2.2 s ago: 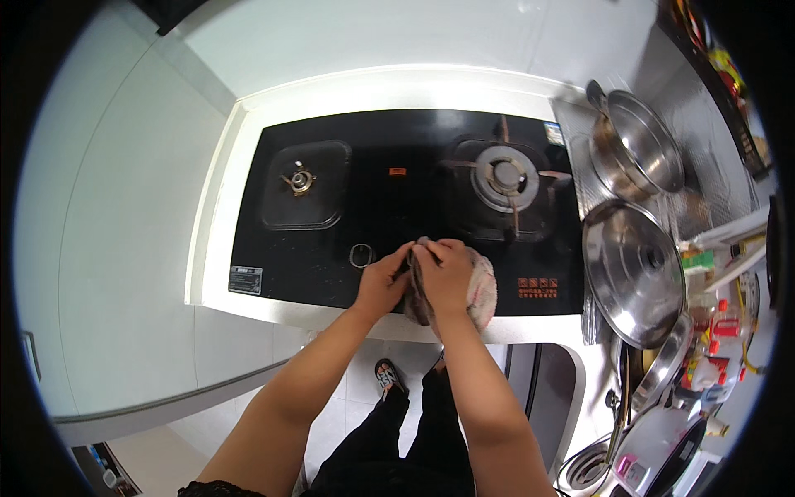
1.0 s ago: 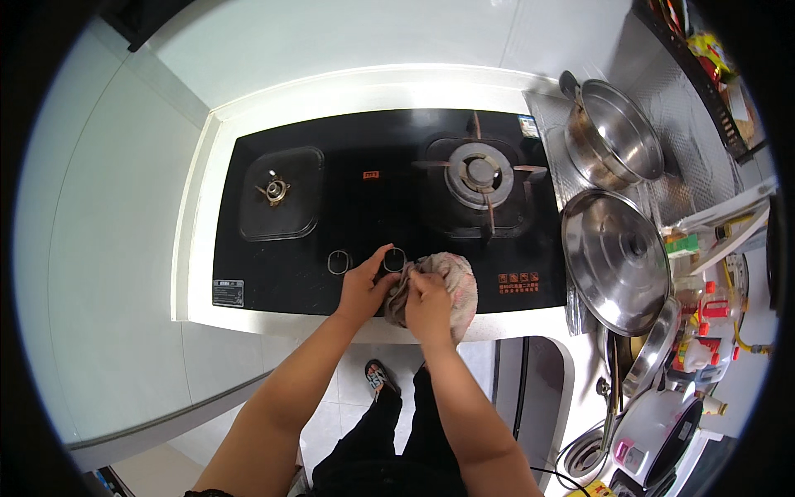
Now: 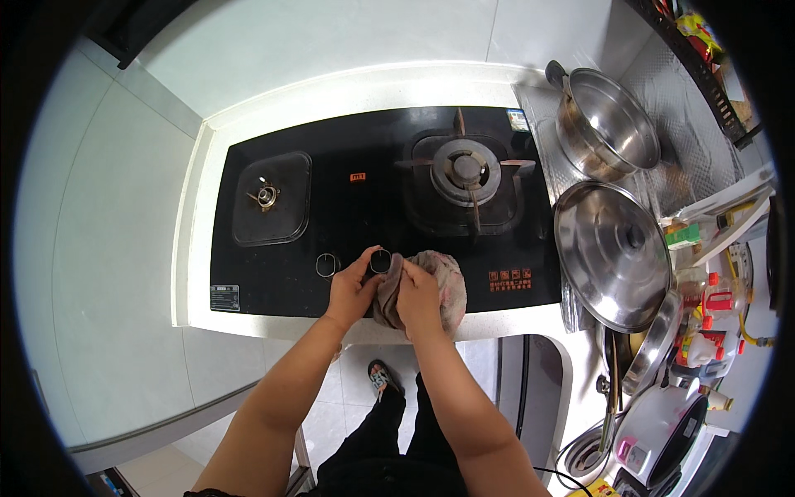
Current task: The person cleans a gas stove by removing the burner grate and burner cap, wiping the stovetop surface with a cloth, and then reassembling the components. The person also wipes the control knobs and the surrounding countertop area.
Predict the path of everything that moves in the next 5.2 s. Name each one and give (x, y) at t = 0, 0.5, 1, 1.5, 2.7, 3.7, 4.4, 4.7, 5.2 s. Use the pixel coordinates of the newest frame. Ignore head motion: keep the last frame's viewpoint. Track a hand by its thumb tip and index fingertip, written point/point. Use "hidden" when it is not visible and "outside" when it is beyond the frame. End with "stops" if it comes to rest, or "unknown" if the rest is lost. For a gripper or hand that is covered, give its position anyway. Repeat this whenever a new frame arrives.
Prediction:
pink patterned cleaning cloth: (443, 290) (444, 291) (443, 288) (408, 296) (410, 294) (402, 303) (413, 305) stops
left hand: (380, 279)/(376, 245) (383, 278)/(378, 244) (382, 281)/(377, 248) (385, 275)/(382, 243) (388, 274)/(385, 242) (375, 276)/(373, 277) (384, 272)/(382, 249) (388, 285)/(384, 259) (385, 274)/(381, 249)
right hand: (403, 268)/(392, 258) (405, 267)/(396, 260) (404, 262)/(397, 255) (402, 249)/(402, 251) (403, 249)/(407, 252) (411, 276)/(414, 253) (404, 273)/(407, 245) stops

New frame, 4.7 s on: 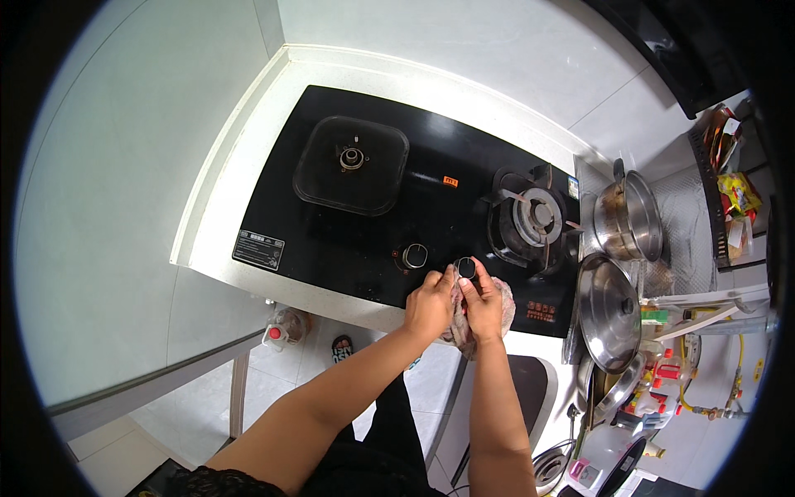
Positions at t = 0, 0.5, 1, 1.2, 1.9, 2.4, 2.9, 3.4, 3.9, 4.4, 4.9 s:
pink patterned cleaning cloth: (463, 316) (463, 314) (462, 314) (462, 317) (470, 311) (456, 312) (454, 310) (495, 315) (456, 312) stops
left hand: (447, 288)/(451, 264) (448, 278)/(451, 254) (447, 283)/(447, 259) (449, 293)/(452, 276) (443, 277)/(455, 251) (442, 278)/(463, 247) (441, 277)/(461, 248) (441, 277)/(460, 248) (438, 275)/(461, 247) (435, 274)/(460, 246) (432, 278)/(456, 245)
right hand: (461, 282)/(471, 260) (460, 279)/(470, 259) (459, 279)/(470, 258) (460, 279)/(469, 258) (502, 287)/(496, 289) (453, 280)/(469, 267) (454, 279)/(465, 271) (453, 276)/(465, 274) (456, 278)/(467, 275) (453, 279)/(468, 281) (459, 278)/(468, 271)

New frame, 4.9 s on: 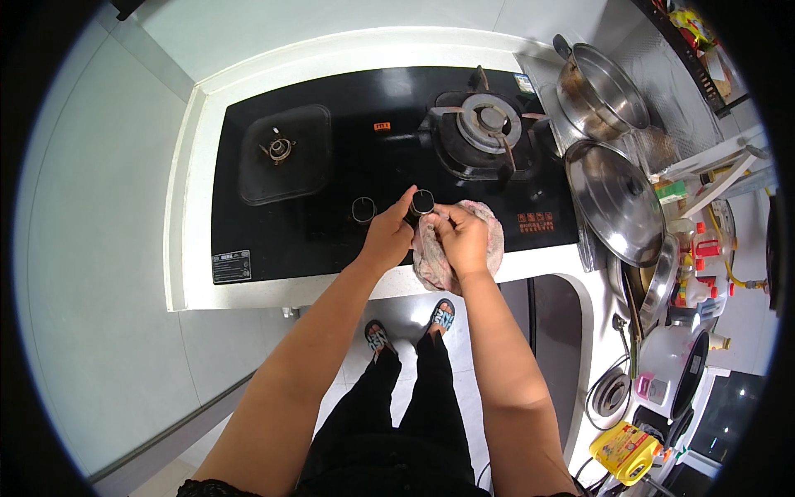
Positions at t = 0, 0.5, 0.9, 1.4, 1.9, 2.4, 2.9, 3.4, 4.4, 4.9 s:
pink patterned cleaning cloth: (440, 253) (443, 252) (442, 250) (443, 251) (449, 247) (477, 245) (449, 256) (447, 256) (464, 226) (451, 232)
left hand: (403, 229)/(414, 186) (410, 225)/(412, 188) (414, 222)/(412, 187) (415, 219)/(412, 189) (411, 215)/(409, 188) (403, 222)/(411, 189) (404, 224)/(412, 190) (403, 221)/(413, 185) (424, 223)/(406, 204) (430, 223)/(412, 215)
right hand: (428, 218)/(435, 207) (441, 216)/(439, 205) (435, 217)/(438, 209) (435, 215)/(440, 206) (474, 209)/(481, 205) (420, 222)/(435, 196) (431, 217)/(428, 201) (431, 219)/(434, 201) (474, 173)/(474, 160) (412, 191)/(401, 190)

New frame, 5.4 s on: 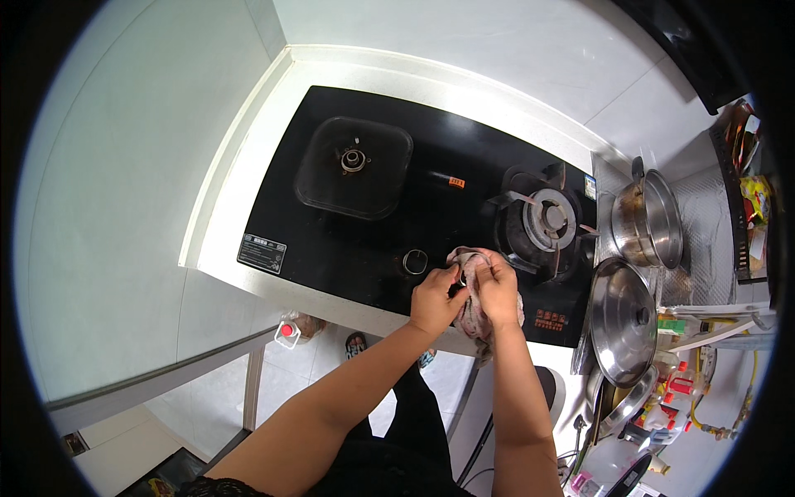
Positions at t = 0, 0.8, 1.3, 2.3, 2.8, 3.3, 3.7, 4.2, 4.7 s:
pink patterned cleaning cloth: (475, 301) (476, 322) (483, 323) (477, 326) stops
left hand: (465, 286)/(457, 267) (406, 271)/(415, 241) (398, 267)/(416, 240) (404, 257)/(418, 238) (402, 253)/(418, 235) (404, 264)/(415, 236) (400, 260)/(413, 236) (398, 261)/(411, 237) (397, 266)/(412, 240)
right hand: (480, 260)/(474, 252) (422, 286)/(423, 270) (414, 272)/(430, 253) (412, 284)/(428, 267) (407, 280)/(424, 267) (418, 279)/(426, 264) (417, 276)/(435, 256) (417, 270)/(438, 247) (417, 275)/(431, 253)

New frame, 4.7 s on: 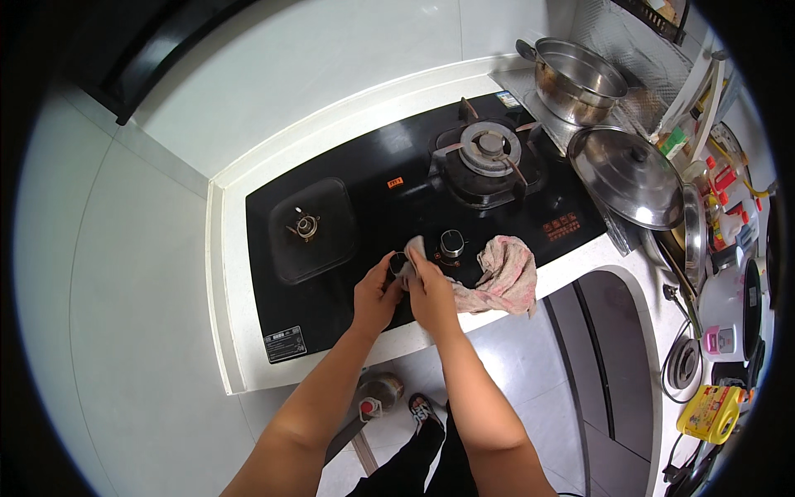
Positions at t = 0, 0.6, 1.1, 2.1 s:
pink patterned cleaning cloth: (497, 281) (491, 281) (482, 290) (530, 268)
left hand: (397, 283)/(393, 254) (404, 277)/(402, 251) (383, 279)/(383, 253) (400, 301)/(399, 289)
right hand: (414, 277)/(412, 251) (417, 265)/(419, 255) (403, 309)/(398, 299) (471, 276)/(468, 261)

